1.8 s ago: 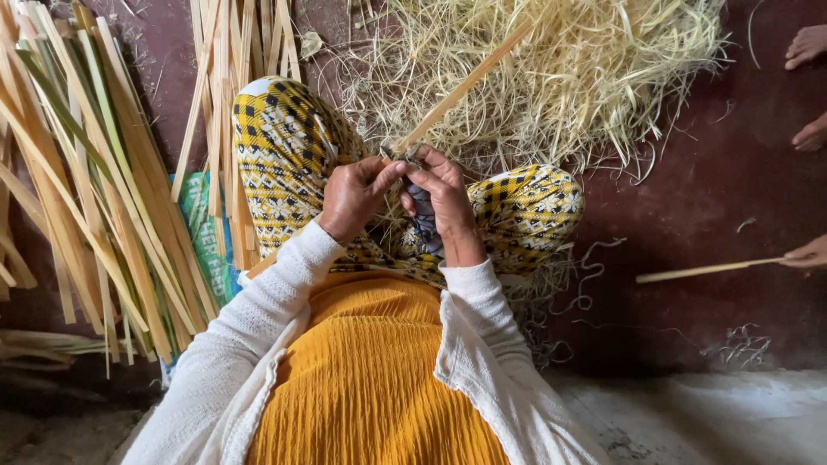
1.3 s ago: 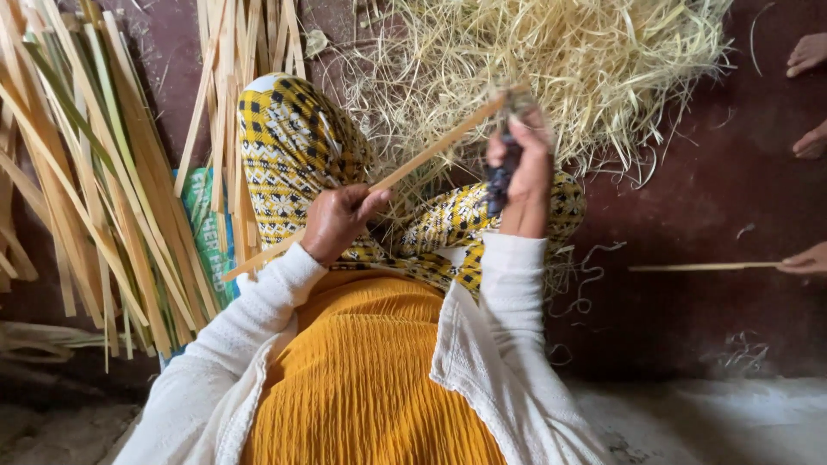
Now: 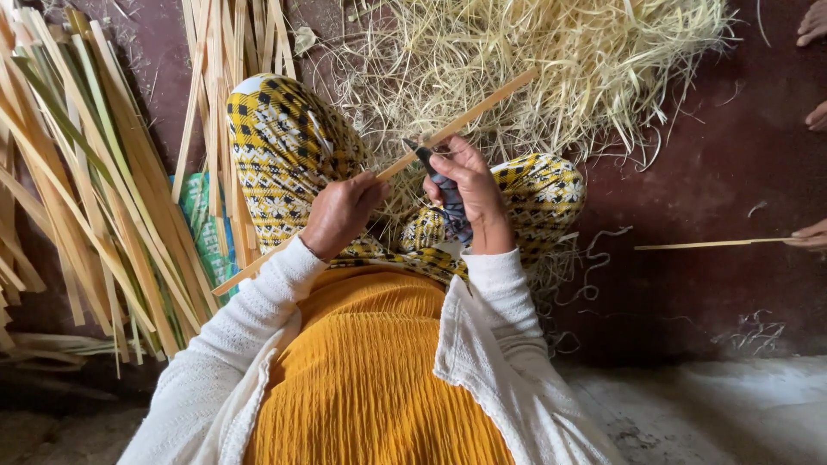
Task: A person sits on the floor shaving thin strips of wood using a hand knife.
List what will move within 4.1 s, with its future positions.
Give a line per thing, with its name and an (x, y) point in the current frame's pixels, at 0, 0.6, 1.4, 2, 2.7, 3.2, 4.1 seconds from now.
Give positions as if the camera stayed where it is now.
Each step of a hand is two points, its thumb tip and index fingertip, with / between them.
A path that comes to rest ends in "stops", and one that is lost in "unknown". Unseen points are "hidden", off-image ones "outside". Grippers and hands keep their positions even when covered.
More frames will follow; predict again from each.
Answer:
thin flat wood strip: (380, 177) (375, 189) (395, 154) (370, 194) (390, 179) (388, 188) (341, 209)
knife with dark wrapped handle: (445, 187) (466, 174) (419, 204) (474, 163) (430, 213) (441, 195) (541, 142)
left hand: (385, 187)/(385, 192) (373, 199)/(373, 208) (375, 176)/(381, 178) (365, 202)/(368, 211) (374, 183)/(388, 214) (365, 193)/(384, 225) (320, 216)/(341, 230)
right hand: (433, 156)/(427, 144) (457, 144)/(455, 132) (396, 173)/(389, 156) (460, 128)/(462, 114) (404, 187)/(401, 160) (427, 173)/(421, 152) (552, 102)/(560, 78)

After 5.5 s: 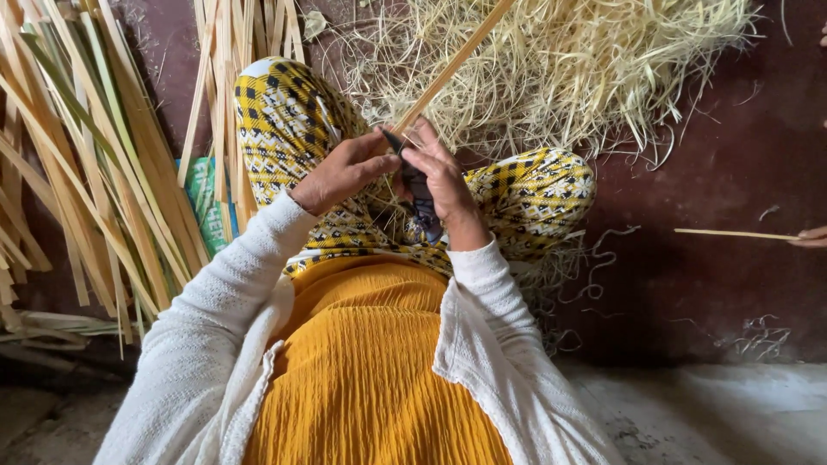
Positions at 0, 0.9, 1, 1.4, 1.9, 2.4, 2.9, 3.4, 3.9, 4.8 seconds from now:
thin flat wood strip: (411, 116) (417, 125) (416, 125) (418, 126) (420, 126) (410, 141) (380, 126) (421, 115) (423, 117) (436, 129)
knife with dark wrapped handle: (416, 183) (414, 194) (413, 194) (416, 195) (422, 188) (453, 163) (549, 129) (422, 187) (428, 185) (468, 162)
left hand: (401, 163)/(404, 136) (398, 161)/(396, 172) (399, 162)/(393, 174) (406, 161)/(394, 178) (411, 161)/(399, 177) (384, 180)/(365, 208) (354, 187)/(349, 198) (422, 158)/(414, 158) (417, 159)/(407, 171) (400, 174)/(397, 191)
right hand: (406, 149)/(404, 119) (400, 160)/(400, 138) (399, 160)/(399, 140) (401, 160)/(399, 143) (414, 156)/(412, 139) (447, 122)/(447, 111) (564, 82)/(579, 47) (413, 152)/(415, 130) (420, 152)/(419, 139) (464, 123)/(462, 113)

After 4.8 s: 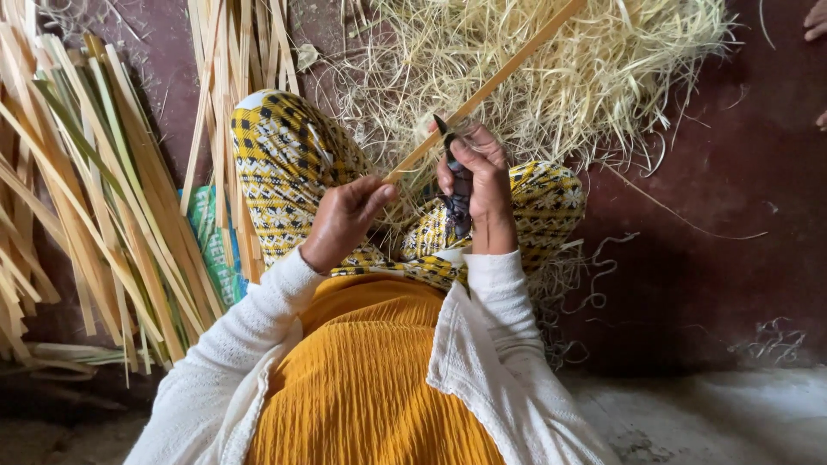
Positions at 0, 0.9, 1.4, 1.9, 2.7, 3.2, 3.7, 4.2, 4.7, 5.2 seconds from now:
thin flat wood strip: (426, 145) (379, 137) (416, 144) (417, 152) (379, 160) (411, 141) (418, 145) (418, 144) (426, 140) (426, 136)
knife with dark wrapped handle: (459, 174) (474, 172) (418, 200) (437, 192) (573, 152) (421, 201) (413, 211) stops
left hand: (394, 189)/(392, 205) (371, 187)/(364, 196) (386, 179)/(387, 181) (385, 193)/(388, 188) (338, 210)/(343, 191) (397, 190)/(400, 181) (393, 176)/(397, 166) (402, 174)/(393, 193) stops
right hand: (452, 137)/(450, 129) (464, 131)/(460, 110) (401, 169)/(399, 158) (420, 161)/(419, 152) (595, 108)/(600, 87) (411, 167)/(413, 145) (399, 177)/(404, 154) (405, 177)/(405, 163) (402, 176)/(405, 157) (400, 176)/(397, 164)

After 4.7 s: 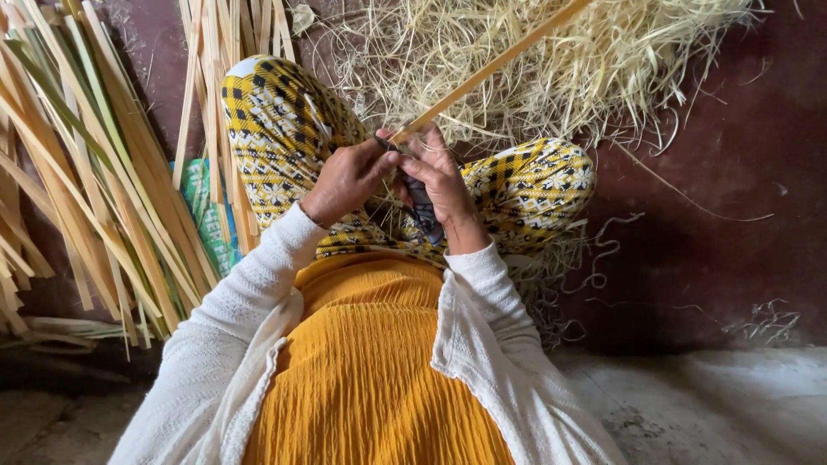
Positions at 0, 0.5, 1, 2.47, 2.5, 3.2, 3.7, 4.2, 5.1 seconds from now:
thin flat wood strip: (429, 115) (429, 110) (423, 110) (398, 112) (397, 115) (406, 132) (401, 157) (368, 147) (403, 142)
knife with dark wrapped handle: (416, 189) (413, 186) (418, 179) (403, 189) (402, 189) (434, 173) (496, 134) (492, 155) (454, 152)
left hand: (395, 156)/(389, 163) (400, 151)/(389, 167) (387, 149)/(367, 182) (356, 163)/(359, 171) (358, 164)/(362, 172) (360, 188)/(362, 200) (359, 209)/(365, 211) (349, 181)/(359, 184) (369, 192)/(374, 191)
right hand: (403, 153)/(406, 133) (401, 153)/(398, 140) (405, 139)/(406, 132) (383, 155)/(382, 137) (383, 157)/(381, 141) (417, 140)/(413, 120) (488, 94)/(483, 71) (481, 109)/(474, 69) (439, 125)/(433, 98)

